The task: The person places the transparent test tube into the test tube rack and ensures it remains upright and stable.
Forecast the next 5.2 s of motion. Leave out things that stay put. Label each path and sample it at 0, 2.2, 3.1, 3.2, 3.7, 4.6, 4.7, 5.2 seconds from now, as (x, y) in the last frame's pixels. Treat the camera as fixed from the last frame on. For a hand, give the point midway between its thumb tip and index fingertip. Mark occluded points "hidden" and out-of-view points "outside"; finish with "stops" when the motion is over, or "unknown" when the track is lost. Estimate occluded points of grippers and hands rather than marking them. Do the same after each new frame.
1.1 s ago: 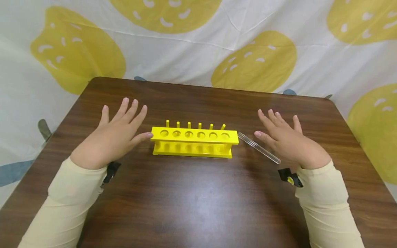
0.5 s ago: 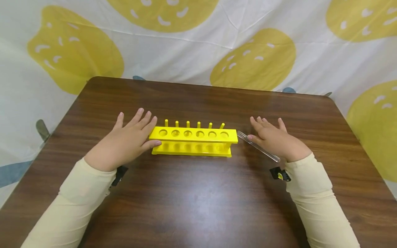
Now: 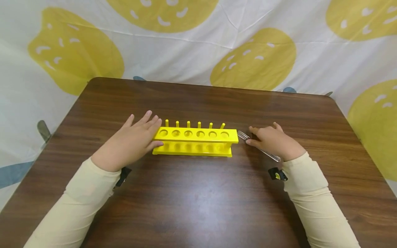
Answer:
transparent test tube: (259, 147) (263, 132) (268, 119) (267, 118) (267, 115) (265, 111) (264, 110) (257, 111)
right hand: (247, 135) (259, 123) (267, 110) (267, 110) (269, 106) (269, 102) (268, 102) (261, 102)

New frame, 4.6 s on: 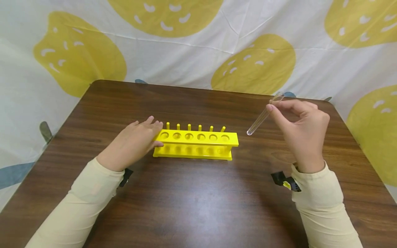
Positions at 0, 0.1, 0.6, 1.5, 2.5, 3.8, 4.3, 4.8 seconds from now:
transparent test tube: (265, 114) (264, 114) (257, 115) (241, 116) (236, 120) (230, 130) (229, 133) hidden
right hand: (269, 106) (268, 105) (261, 106) (244, 108) (239, 113) (233, 125) (233, 129) unknown

